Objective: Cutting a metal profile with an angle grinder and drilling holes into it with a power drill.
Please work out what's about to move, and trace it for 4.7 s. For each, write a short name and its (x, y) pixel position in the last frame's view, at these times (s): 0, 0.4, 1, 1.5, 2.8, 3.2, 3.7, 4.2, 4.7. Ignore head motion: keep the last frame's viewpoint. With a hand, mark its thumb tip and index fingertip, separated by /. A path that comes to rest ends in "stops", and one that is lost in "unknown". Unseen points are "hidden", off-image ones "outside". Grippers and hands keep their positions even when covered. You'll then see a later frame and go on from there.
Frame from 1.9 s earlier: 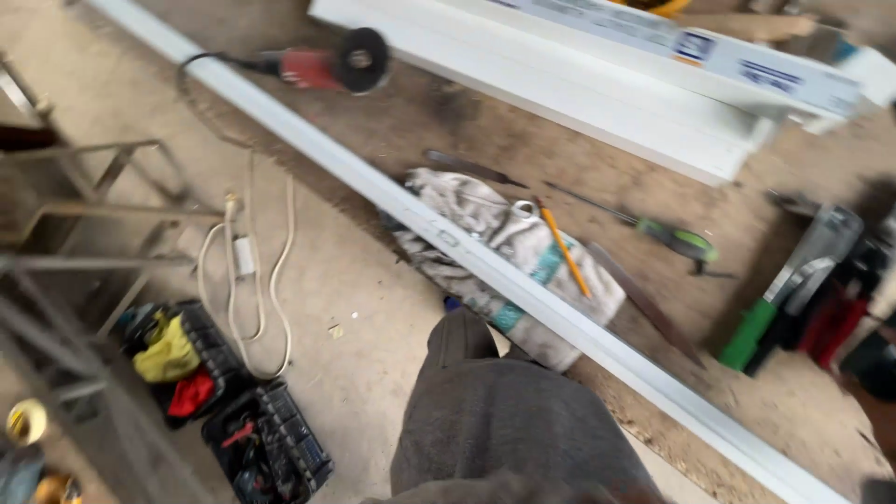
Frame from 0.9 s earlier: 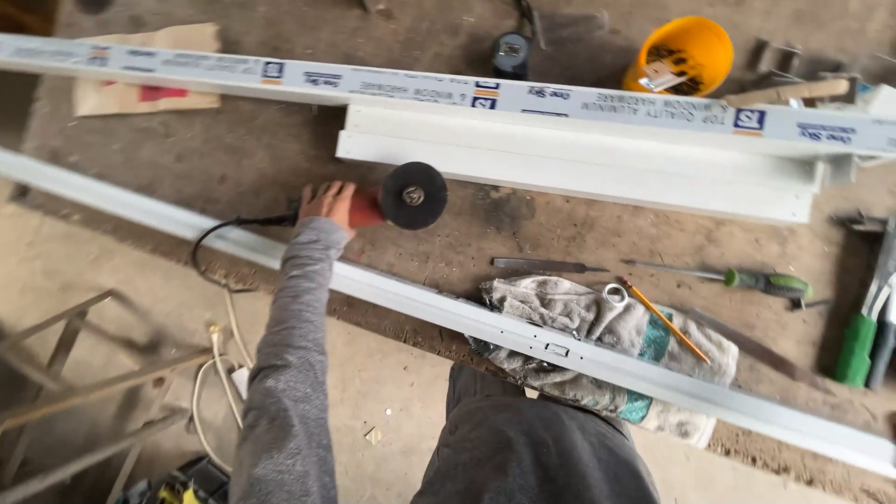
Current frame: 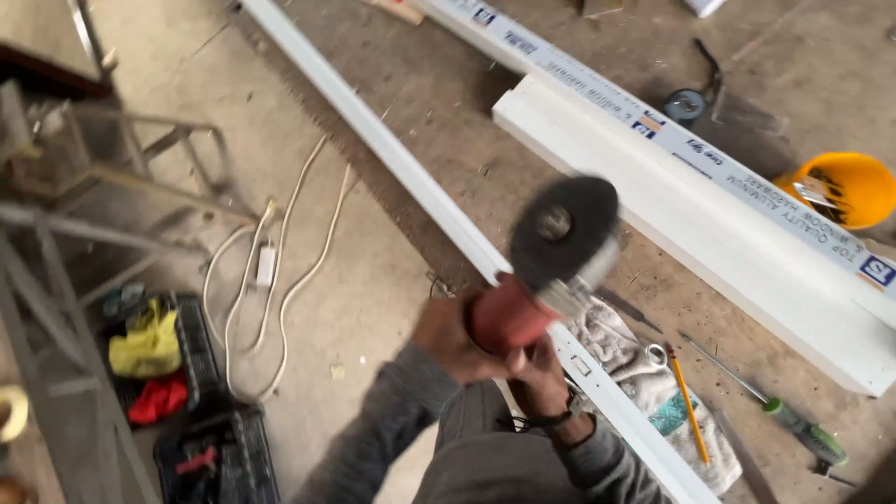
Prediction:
red angle grinder with black disc: (529, 291) (614, 378) (570, 384) (608, 383) (660, 372) stops
left hand: (513, 358)/(497, 316) (551, 484)/(526, 451) (531, 472)/(531, 472) (596, 407)/(588, 374) outside/(703, 457) outside/(706, 452) stops
right hand: (518, 341)/(507, 286) (585, 393)/(590, 361) (540, 403)/(552, 385) (538, 311)/(543, 288) (652, 412)/(644, 336) stops

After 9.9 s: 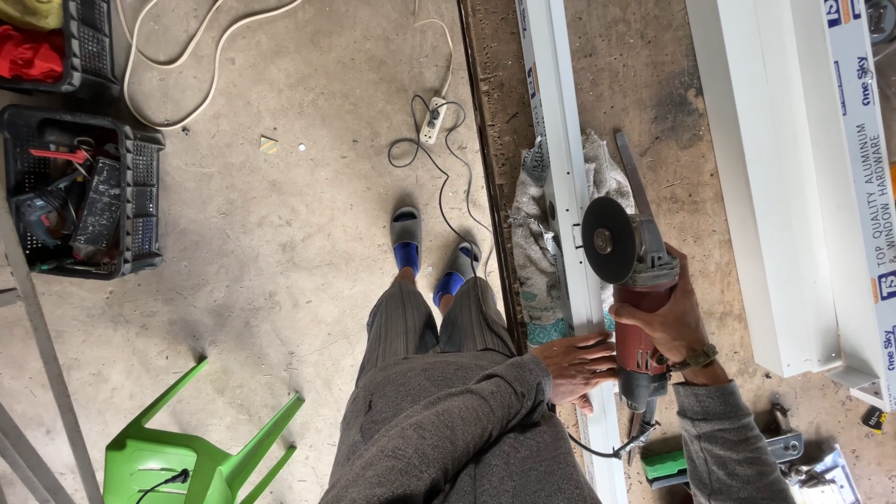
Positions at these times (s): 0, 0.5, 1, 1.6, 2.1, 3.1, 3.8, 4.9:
left hand: (588, 423)/(629, 369) (588, 421)/(628, 369) (591, 421)/(617, 371) (587, 415)/(610, 372) stops

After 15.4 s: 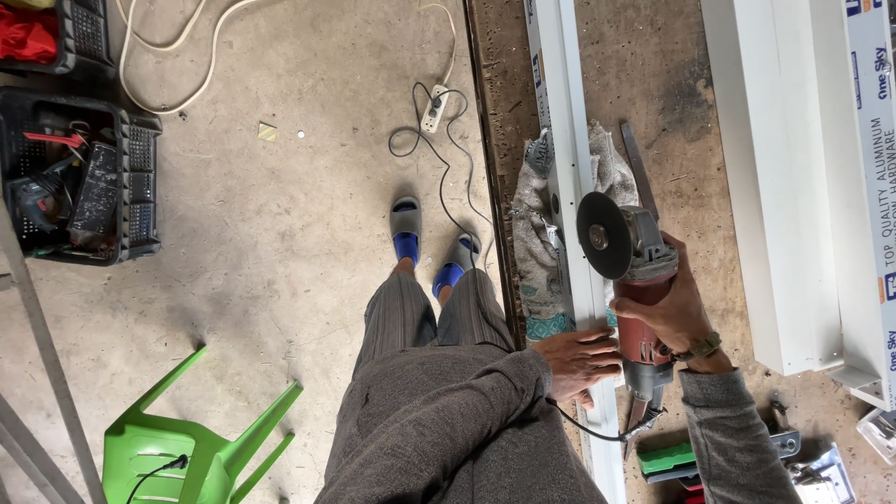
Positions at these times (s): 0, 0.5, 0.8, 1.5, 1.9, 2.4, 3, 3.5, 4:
red angle grinder with black disc: (643, 280) (641, 280) (641, 280) (647, 281) (644, 279) (642, 280) (649, 283) (662, 288) (683, 300)
right hand: (606, 309)/(648, 236) (606, 310)/(649, 236) (606, 309)/(649, 236) (609, 309)/(654, 236) (608, 308)/(652, 236) (608, 309)/(651, 236) (611, 310)/(656, 236) (617, 311)/(667, 239) (639, 312)/(689, 247)

